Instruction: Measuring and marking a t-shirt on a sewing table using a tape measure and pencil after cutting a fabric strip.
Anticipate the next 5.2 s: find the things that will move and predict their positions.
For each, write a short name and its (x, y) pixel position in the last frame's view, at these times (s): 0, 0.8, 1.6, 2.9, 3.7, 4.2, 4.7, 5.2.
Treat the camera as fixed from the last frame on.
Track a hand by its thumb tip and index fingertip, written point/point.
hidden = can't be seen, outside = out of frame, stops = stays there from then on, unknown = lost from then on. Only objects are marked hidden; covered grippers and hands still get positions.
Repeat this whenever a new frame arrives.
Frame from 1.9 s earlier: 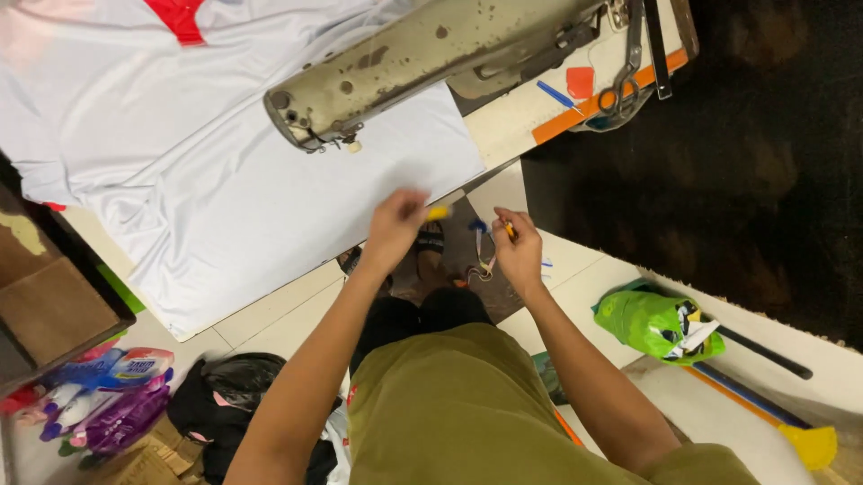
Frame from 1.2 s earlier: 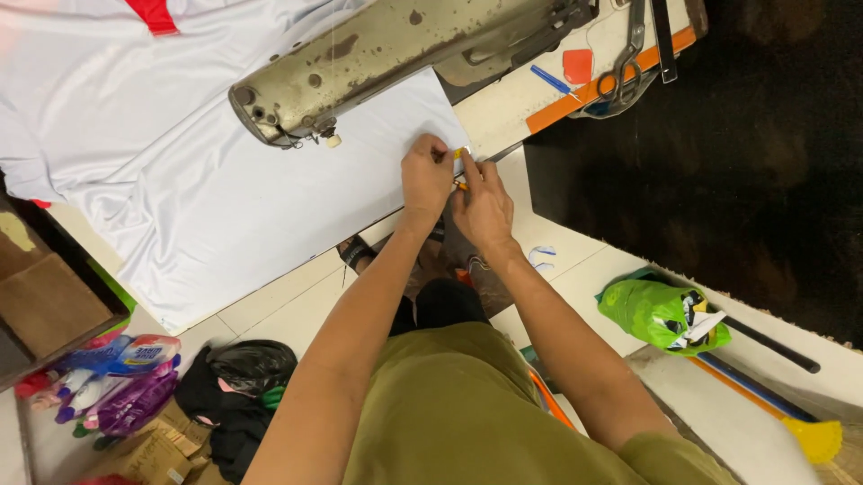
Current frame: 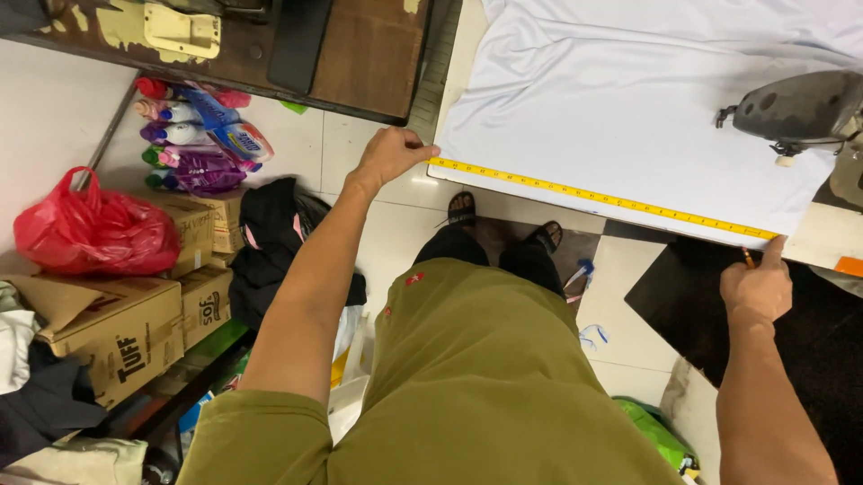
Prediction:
yellow tape measure: (603, 198) (597, 196) (598, 198) (598, 201) (601, 199) (598, 194) (621, 191) (666, 196)
orange pencil: (748, 257) (743, 258) (740, 258) (739, 259) (741, 259) (739, 254) (758, 262) (858, 274)
left hand: (438, 149)/(424, 154) (434, 142)/(425, 152) (426, 158)/(427, 165) (421, 153)/(425, 161) (425, 157)/(425, 161) (424, 147)/(420, 134) (763, 232)/(765, 231) (787, 229)/(787, 229)
right hand: (747, 268)/(785, 237) (742, 271)/(783, 236) (739, 273)/(781, 237) (737, 273)/(782, 237) (738, 272)/(782, 237) (735, 269)/(773, 237) (760, 272)/(800, 239) outside/(828, 252)

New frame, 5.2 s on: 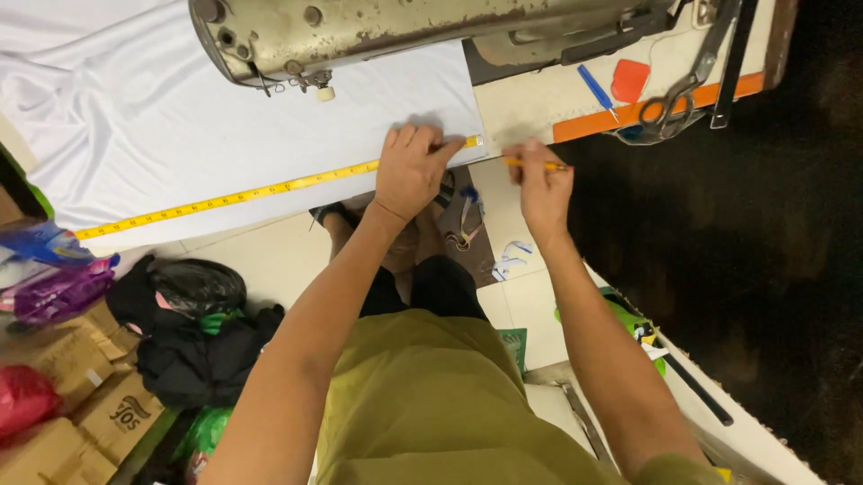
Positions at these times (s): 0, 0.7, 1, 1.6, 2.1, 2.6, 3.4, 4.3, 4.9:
yellow tape measure: (280, 187) (281, 186) (279, 187) (174, 211) outside (81, 240) (106, 231) (100, 235) (95, 231)
orange pencil: (535, 164) (503, 157) (501, 160) (423, 129) (277, 205) (142, 275) (113, 270) (96, 272) (114, 253)
white t-shirt with red collar: (189, 88) (189, 88) (189, 88) (180, 81) (183, 64) (165, 74) stops
left hand: (450, 147)/(457, 143) (449, 146)/(460, 140) (459, 147)/(460, 135) (311, 172)/(315, 164) (20, 131)/(42, 127) (71, 237)/(76, 228) (98, 231)/(101, 220) (91, 235)/(92, 232) (98, 239)/(110, 234)
right hand: (533, 144)/(501, 151) (483, 151)/(477, 143) (486, 156)/(483, 159) (414, 123)/(402, 94) (404, 77)/(421, 77) (134, 270)/(114, 253) (118, 273)/(81, 265) (75, 256)/(56, 242) (99, 248)/(88, 244)

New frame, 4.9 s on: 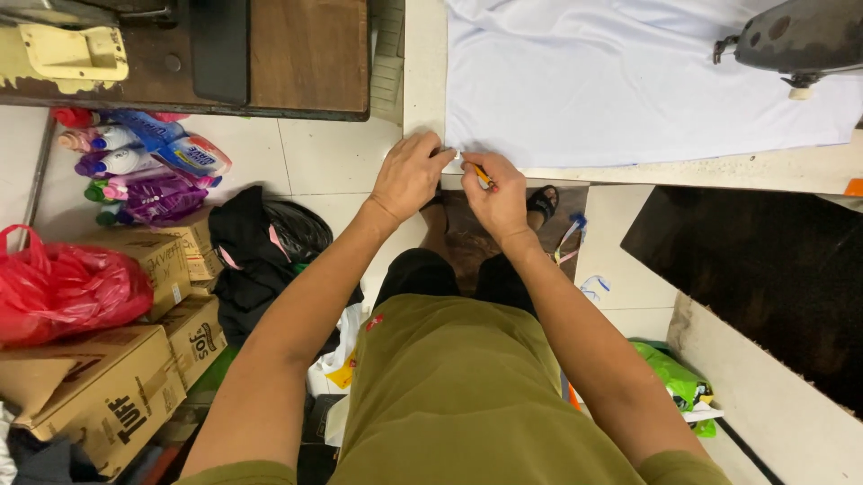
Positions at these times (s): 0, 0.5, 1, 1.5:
yellow tape measure: (442, 150) (515, 192) (639, 250) (783, 177)
orange pencil: (481, 175) (510, 236) outside outside
left hand: (444, 158)/(451, 157) (501, 190)/(508, 177) (413, 54)/(416, 58) (657, 220)/(658, 204)
right hand: (467, 166)/(462, 160) (509, 214)/(494, 206) (832, 353)/(820, 355) outside

